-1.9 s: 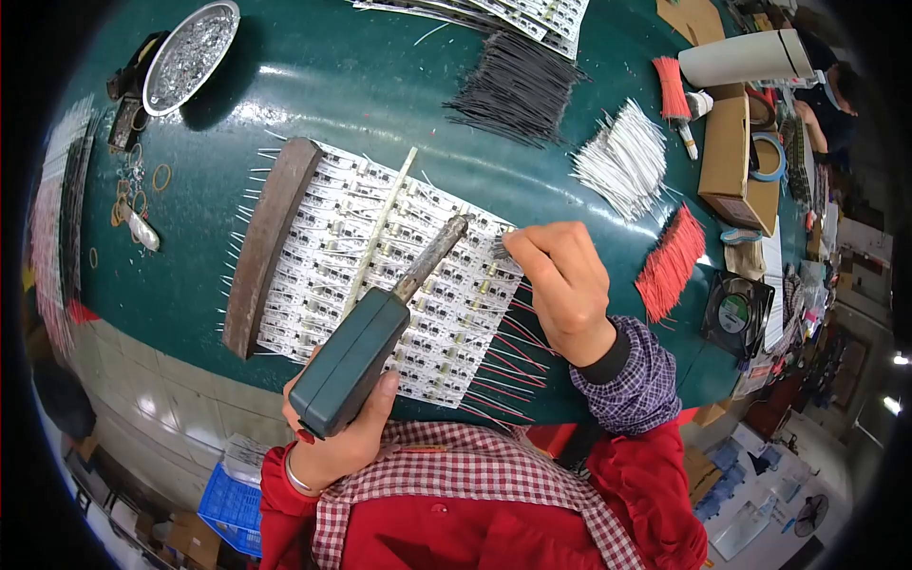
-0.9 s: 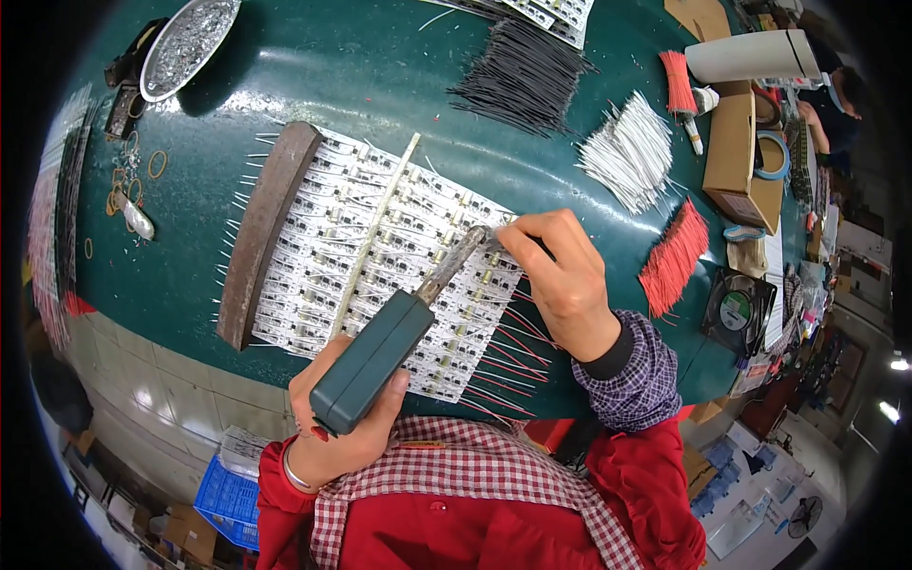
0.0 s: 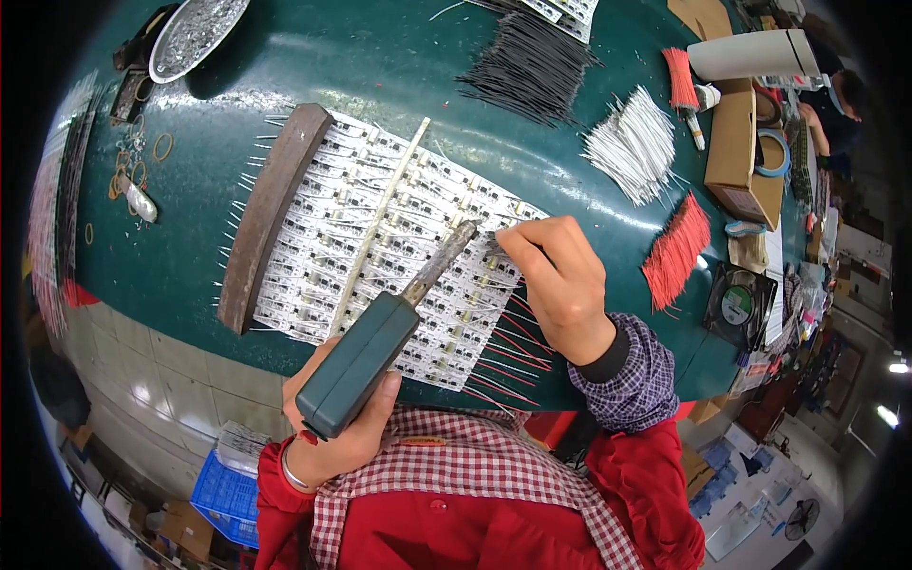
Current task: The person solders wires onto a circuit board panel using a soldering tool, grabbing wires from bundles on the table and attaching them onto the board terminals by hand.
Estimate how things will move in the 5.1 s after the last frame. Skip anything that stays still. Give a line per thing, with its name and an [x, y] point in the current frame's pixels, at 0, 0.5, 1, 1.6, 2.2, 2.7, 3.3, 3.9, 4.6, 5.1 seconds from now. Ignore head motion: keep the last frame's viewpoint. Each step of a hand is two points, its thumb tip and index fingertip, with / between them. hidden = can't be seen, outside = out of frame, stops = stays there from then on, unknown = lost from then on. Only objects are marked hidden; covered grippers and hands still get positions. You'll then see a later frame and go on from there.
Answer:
green soldering gun: [372, 345] [384, 344] [361, 354] [373, 360] [376, 362] [356, 372] [369, 374] [367, 377] [362, 386] [373, 384]
small bunch of black wires: [493, 237] [493, 237] [494, 237] [484, 252] [483, 253] [490, 259] [476, 269] [476, 269] [470, 285] [469, 282]
left hand: [388, 380]/[378, 354] [394, 382]/[384, 359] [383, 390]/[372, 364] [388, 395]/[376, 367] [390, 399]/[378, 378] [375, 408]/[365, 382] [381, 411]/[372, 388] [384, 412]/[375, 391] [375, 419]/[367, 398] [385, 418]/[373, 399]
right hand: [515, 266]/[509, 235] [517, 263]/[509, 235] [515, 263]/[509, 232] [511, 278]/[502, 248] [509, 279]/[501, 252] [512, 287]/[504, 254] [508, 291]/[491, 268] [509, 295]/[493, 266] [501, 306]/[485, 283] [502, 305]/[483, 280]

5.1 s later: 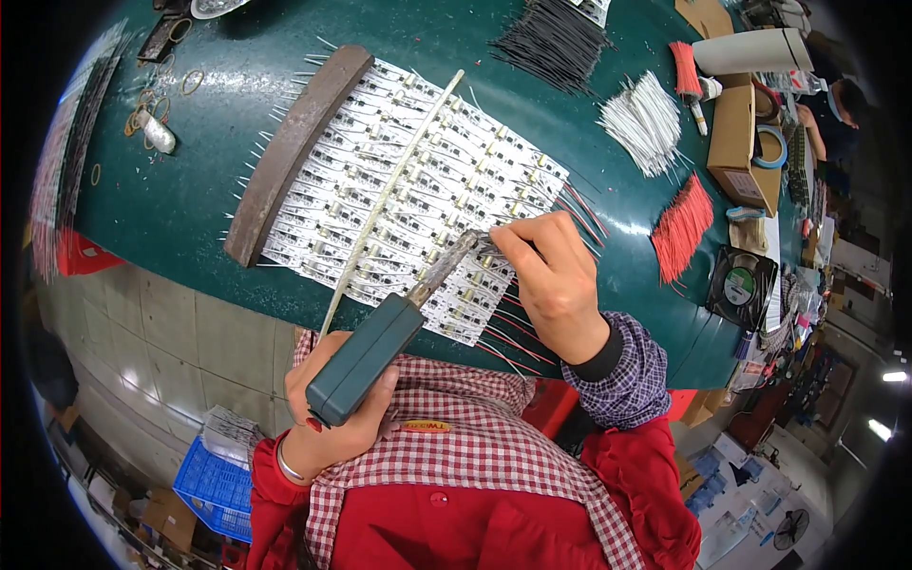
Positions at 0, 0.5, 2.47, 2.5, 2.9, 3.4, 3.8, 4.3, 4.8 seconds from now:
green soldering gun: [379, 339] [361, 347] [371, 353] [371, 353] [375, 352] [349, 365] [357, 366] [366, 364] [343, 376]
small bunch of black wires: [487, 234] [487, 233] [480, 252] [480, 252] [480, 251] [484, 254] [472, 263] [473, 263] [485, 265]
left hand: [389, 378]/[379, 356] [378, 384]/[370, 359] [381, 393]/[372, 368] [382, 392]/[372, 368] [384, 390]/[374, 365] [369, 395]/[359, 373] [373, 401]/[365, 378] [379, 402]/[371, 380] [365, 406]/[353, 380]
right hand: [517, 262]/[502, 230] [516, 261]/[502, 230] [510, 268]/[491, 250] [510, 268]/[491, 250] [509, 269]/[491, 252] [519, 276]/[501, 253] [502, 277]/[485, 265] [506, 277]/[485, 263] [519, 286]/[501, 266]

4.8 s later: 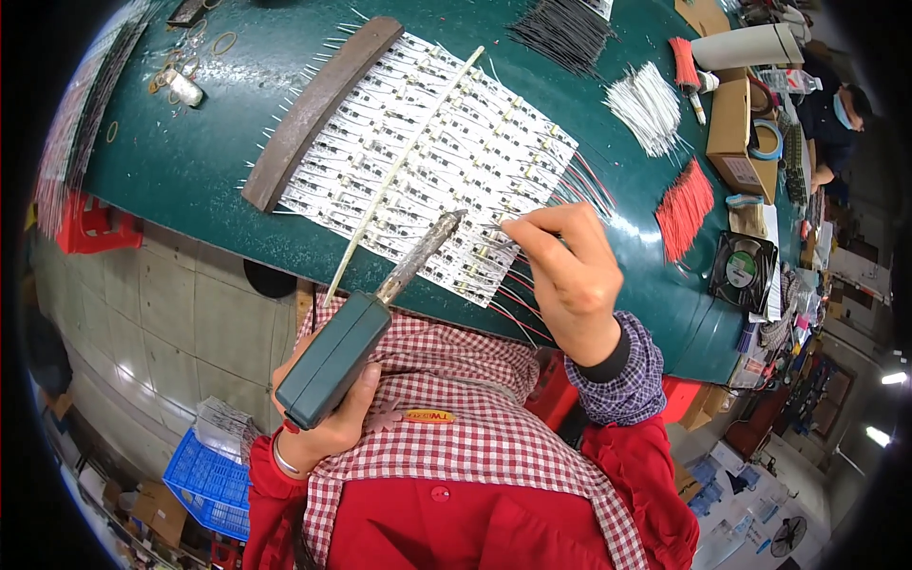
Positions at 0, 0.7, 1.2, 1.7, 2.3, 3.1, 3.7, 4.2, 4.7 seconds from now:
green soldering gun: [348, 342] [366, 341] [367, 339] [360, 342] [369, 340] [346, 350] [361, 352] [347, 358] [341, 363]
small bunch of black wires: [499, 225] [477, 243] [476, 242] [477, 243] [476, 243] [482, 245] [470, 255] [468, 255] [461, 267]
left hand: [368, 375]/[358, 347] [376, 380]/[371, 356] [379, 381]/[376, 359] [373, 380]/[366, 357] [379, 378]/[373, 352] [367, 384]/[360, 362] [371, 389]/[364, 365] [366, 390]/[359, 368] [360, 394]/[351, 372]
right hand: [531, 249]/[516, 223] [507, 260]/[491, 244] [511, 267]/[492, 242] [505, 261]/[487, 244] [506, 259]/[487, 244] [515, 266]/[498, 247] [500, 270]/[482, 257] [500, 270]/[482, 255] [491, 284]/[475, 268]

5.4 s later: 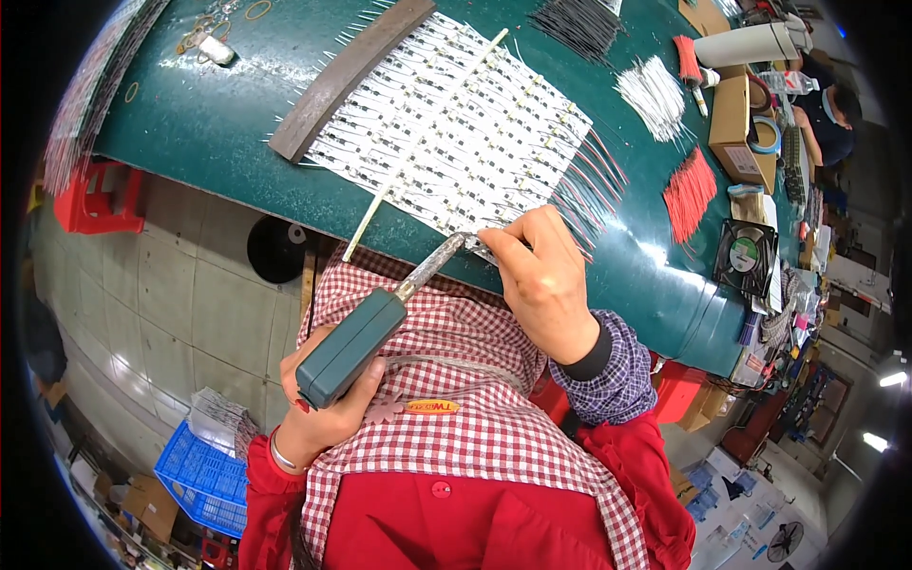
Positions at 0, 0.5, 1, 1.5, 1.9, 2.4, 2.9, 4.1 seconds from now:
green soldering gun: [363, 331] [326, 332] [306, 275] [314, 246] [188, 246] [203, 204] [347, 190] [451, 159]
small bunch of white wires: hidden hidden hidden [651, 86] [645, 88] [656, 85] [604, 79] [553, 119]
left hand: [378, 368]/[371, 344] [357, 367]/[349, 339] [338, 315]/[332, 276] [339, 288]/[328, 247] [226, 269]/[202, 225] [236, 258]/[224, 215] [379, 255]/[363, 186] [461, 198]/[453, 176]
right hand: [500, 250]/[487, 234] [498, 249]/[487, 233] [601, 109]/[598, 101] [646, 91]/[650, 85] [648, 97]/[651, 95] [661, 93]/[660, 85] [610, 107]/[612, 105] [578, 149]/[567, 117]

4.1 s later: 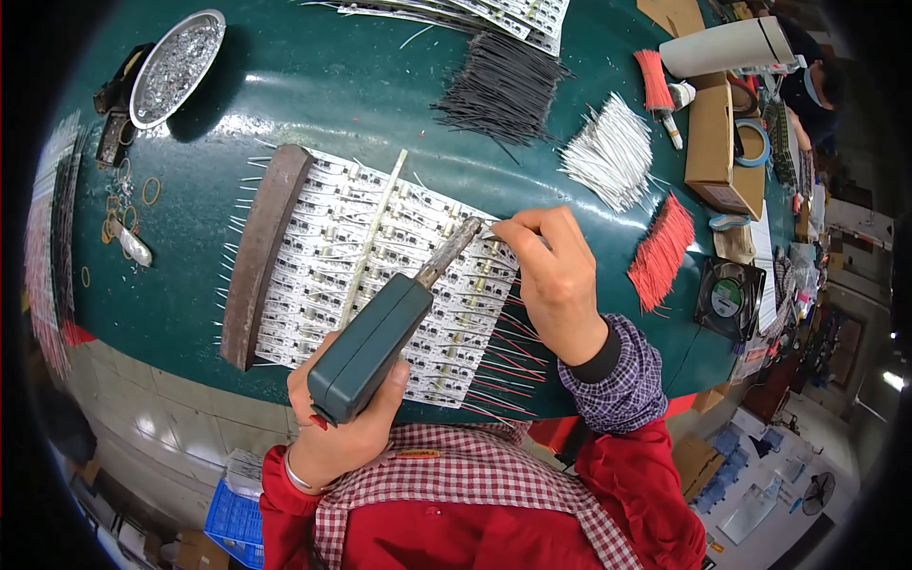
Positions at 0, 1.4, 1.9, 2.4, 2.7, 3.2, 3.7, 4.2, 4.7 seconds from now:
green soldering gun: [383, 329] [374, 348] [380, 348] [372, 347] [373, 347] [385, 347] [362, 361] [370, 368] [379, 364]
small bunch of white wires: [490, 228] [482, 243] [482, 242] [487, 246] [484, 246] [484, 245] [484, 244] [479, 263] [478, 261]
left hand: [401, 371]/[388, 349] [389, 386]/[378, 358] [391, 387]/[379, 357] [387, 386]/[375, 357] [387, 386]/[378, 357] [395, 386]/[384, 362] [379, 399]/[368, 371] [380, 405]/[371, 376] [387, 401]/[377, 379]
right hand: [524, 253]/[504, 228] [515, 273]/[494, 246] [513, 272]/[492, 245] [503, 262]/[497, 247] [506, 266]/[498, 249] [512, 271]/[496, 249] [514, 272]/[498, 246] [507, 288]/[492, 263] [507, 292]/[489, 262]

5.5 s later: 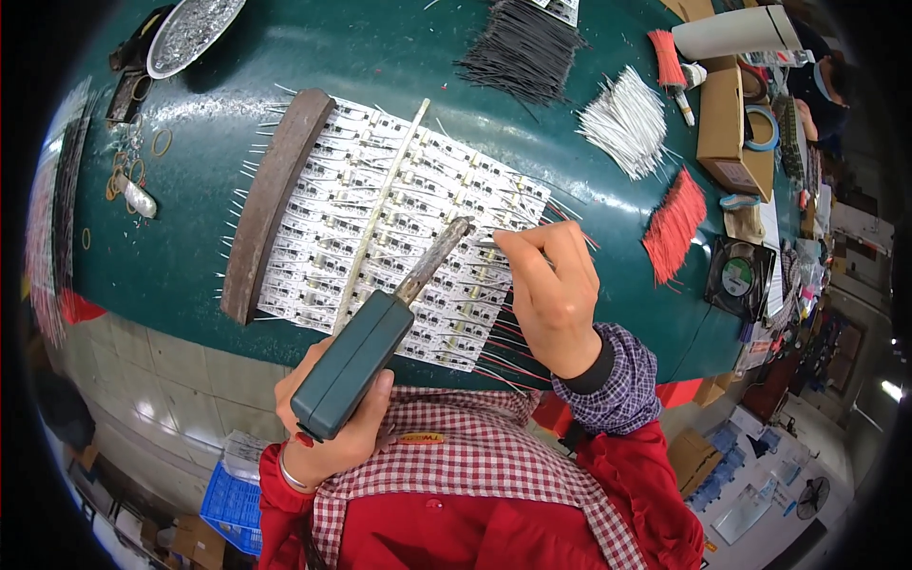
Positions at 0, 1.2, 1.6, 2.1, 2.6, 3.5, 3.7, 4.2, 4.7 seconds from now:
green soldering gun: [368, 343] [355, 355] [367, 358] [376, 355] [354, 370] [371, 371] [351, 382] [360, 384] [367, 383]
small bunch of white wires: [490, 235] [487, 240] [481, 253] [479, 251] [476, 265] [469, 268] [470, 268] [467, 284] [466, 283]
left hand: [380, 381]/[369, 352] [376, 392]/[361, 365] [380, 394]/[368, 367] [385, 394]/[374, 374] [371, 407]/[359, 378] [381, 406]/[370, 384] [370, 418]/[361, 392] [373, 423]/[364, 399] [378, 421]/[365, 400]
right hand: [520, 264]/[506, 234] [513, 268]/[501, 240] [509, 277]/[493, 254] [504, 270]/[490, 254] [507, 286]/[492, 266] [501, 292]/[484, 270] [498, 286]/[483, 271] [495, 304]/[481, 287] [493, 304]/[478, 287]

